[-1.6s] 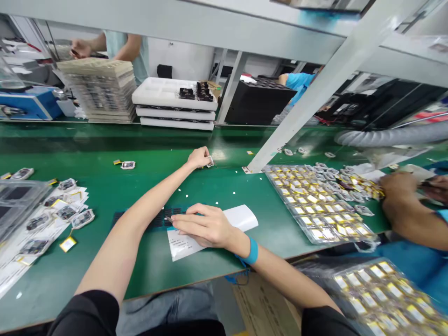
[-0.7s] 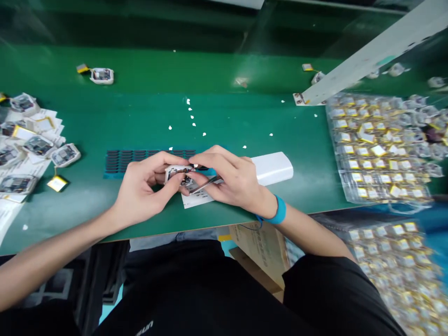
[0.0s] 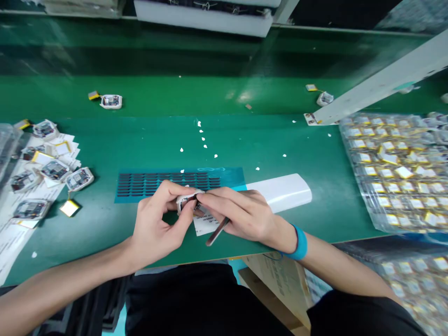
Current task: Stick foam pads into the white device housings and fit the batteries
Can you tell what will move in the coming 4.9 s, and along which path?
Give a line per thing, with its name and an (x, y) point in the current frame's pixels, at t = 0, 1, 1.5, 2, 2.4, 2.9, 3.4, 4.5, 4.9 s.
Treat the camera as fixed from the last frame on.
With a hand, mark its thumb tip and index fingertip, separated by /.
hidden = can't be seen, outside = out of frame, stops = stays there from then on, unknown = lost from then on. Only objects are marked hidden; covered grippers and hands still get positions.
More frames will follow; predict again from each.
metal tweezers: (218, 231) (227, 225) (216, 215) (216, 223) (214, 227) (224, 194) (250, 183) (247, 171) (247, 175)
white device housing with battery: (188, 202) (193, 208) (190, 204) (189, 203) (190, 202) (195, 206) (205, 230) (200, 222) (197, 208)
left hand: (192, 201)/(194, 198) (207, 202)/(205, 206) (198, 198)/(197, 195) (198, 200)/(193, 198) (197, 199)/(185, 203) (201, 211)/(198, 200) (205, 229)/(209, 227) (202, 223)/(206, 222) (199, 217)/(212, 202)
right hand: (212, 202)/(198, 198) (213, 201)/(201, 195) (216, 194)/(194, 188) (214, 197)/(197, 193) (212, 202)/(191, 190) (200, 204)/(203, 200) (226, 177)/(226, 205) (227, 181)/(228, 194) (226, 178)/(222, 192)

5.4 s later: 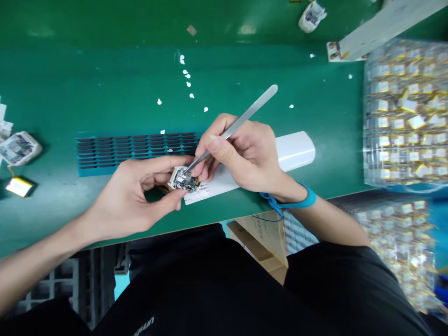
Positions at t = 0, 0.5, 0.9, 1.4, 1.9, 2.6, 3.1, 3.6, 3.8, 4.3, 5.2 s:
metal tweezers: (231, 130) (231, 128) (262, 143) (242, 123) (285, 113) (258, 140) (252, 148) (250, 145) (251, 144) (262, 141) (275, 161)
white device housing with battery: (183, 179) (184, 180) (182, 179) (184, 168) (191, 167) hidden hidden (166, 222) (163, 211) (137, 112) (94, 119)
small black foam pad: hidden hidden hidden hidden (208, 107) (192, 119) (188, 129) (187, 130) (188, 128) (195, 117) (196, 123)
left hand: (188, 190)/(205, 174) (188, 192)/(206, 173) (181, 174)/(194, 174) (181, 167)/(189, 165) (187, 159)/(193, 162) (178, 191)/(199, 189) (166, 220)/(173, 215) (163, 221)/(169, 217) (166, 221)/(173, 219) (140, 107)/(147, 96) (85, 76)/(143, 116)
right hand: (199, 137)/(191, 153) (198, 139)/(196, 154) (215, 150)/(205, 162) (211, 134)/(211, 149) (230, 113)/(216, 123) (213, 136)/(204, 136) (204, 143)/(190, 141) (210, 142)/(193, 142) (207, 142)/(194, 141) (216, 138)/(202, 133) (227, 149)/(212, 139)

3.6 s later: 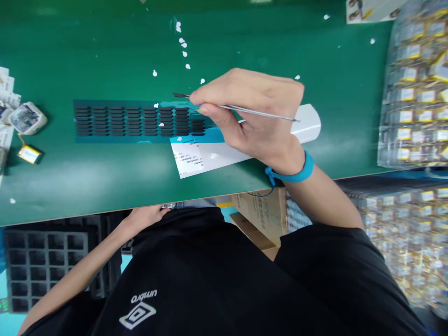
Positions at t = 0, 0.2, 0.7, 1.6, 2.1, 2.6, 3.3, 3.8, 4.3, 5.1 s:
metal tweezers: (242, 109) (244, 109) (254, 104) (262, 116) (249, 169) (239, 180) (237, 192) (252, 157) (261, 154) (229, 150)
white device housing with battery: (168, 205) (164, 192) (127, 75) (91, 82) (151, 131) (161, 155) (167, 165) (161, 136) (157, 135) outside
small black foam pad: (178, 95) (179, 93) (186, 81) (186, 85) (178, 131) hidden hidden hidden hidden hidden
left hand: (165, 204)/(171, 201) (168, 203)/(175, 202) (129, 66)/(138, 58) (75, 32)/(135, 79) (160, 112)/(169, 129) (173, 138)/(191, 146) (176, 149)/(193, 161) (179, 146)/(182, 134) (181, 150)/(172, 132) outside
right hand: (201, 107)/(187, 111) (199, 107)/(187, 110) (208, 104)/(194, 100) (218, 113)/(200, 98) (199, 158)/(191, 157) (192, 181)/(183, 171) (189, 191)/(186, 181) (201, 167)/(186, 157) (209, 165)/(190, 150) (191, 150)/(184, 132)

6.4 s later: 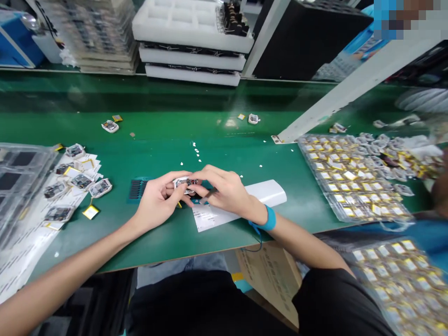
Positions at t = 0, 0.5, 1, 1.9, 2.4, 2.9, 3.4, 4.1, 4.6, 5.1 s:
metal tweezers: (206, 197) (219, 206) (213, 202) (212, 192) (206, 217) (204, 213) (205, 220) (212, 180) (219, 176) (215, 177)
white device housing with battery: (183, 185) (184, 188) (183, 188) (182, 195) (183, 199) (183, 198) (183, 198) (187, 200) (202, 226) (200, 220)
left hand: (194, 183)/(193, 175) (188, 187)/(194, 182) (184, 187)/(190, 178) (193, 192)/(192, 194) (199, 191)/(190, 197) (193, 193)/(184, 189) (189, 195)/(181, 193) (191, 204)/(190, 194) (201, 223)/(206, 225) (196, 218)/(201, 221)
right hand: (189, 185)/(187, 179) (194, 191)/(192, 188) (192, 187)/(190, 184) (193, 189)/(194, 191) (201, 192)/(187, 189) (201, 189)/(186, 185) (199, 194)/(189, 193) (187, 197)/(196, 198) (203, 176)/(213, 198) (201, 181)/(207, 201)

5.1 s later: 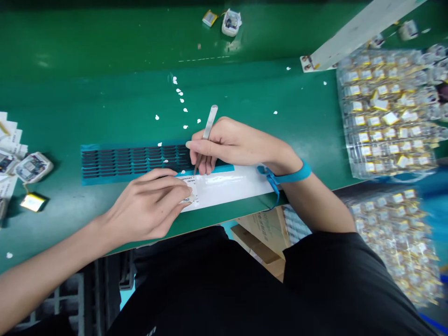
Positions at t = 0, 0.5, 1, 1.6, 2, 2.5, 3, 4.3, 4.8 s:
metal tweezers: (205, 138) (204, 137) (215, 122) (206, 126) (205, 126) (206, 126) (278, 80) hidden hidden
white device housing with battery: (188, 196) (186, 196) (177, 178) (179, 180) (180, 181) (180, 181) (176, 173) (187, 178) (194, 216)
left hand: (183, 194)/(190, 197) (184, 195)/(190, 194) (188, 191)/(196, 167) (190, 194)/(198, 167) (192, 195)/(197, 167) (191, 193)/(195, 166) (171, 178)/(186, 164) (181, 174)/(188, 176) (178, 202)/(189, 208)
right hand: (184, 148)/(197, 171) (185, 142)/(196, 169) (188, 127)/(197, 149) (180, 129)/(186, 153) (183, 129)/(188, 152) (182, 130)/(188, 152) (226, 96)/(216, 137) unknown

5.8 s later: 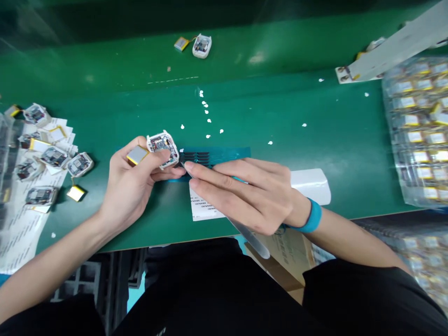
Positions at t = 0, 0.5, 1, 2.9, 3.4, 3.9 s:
metal tweezers: (234, 222) (228, 225) (221, 230) (226, 210) hidden hidden
white device housing with battery: (163, 149) (166, 157) (167, 159) (118, 63) hidden hidden
left hand: (174, 152)/(155, 158) (176, 155)/(164, 163) (177, 159)/(154, 173) (134, 79)/(117, 73) unknown
right hand: (204, 190)/(191, 186) (203, 194)/(184, 192) (201, 202)/(183, 191) (194, 184)/(182, 179) (176, 174)/(154, 168) (199, 148)/(180, 143)

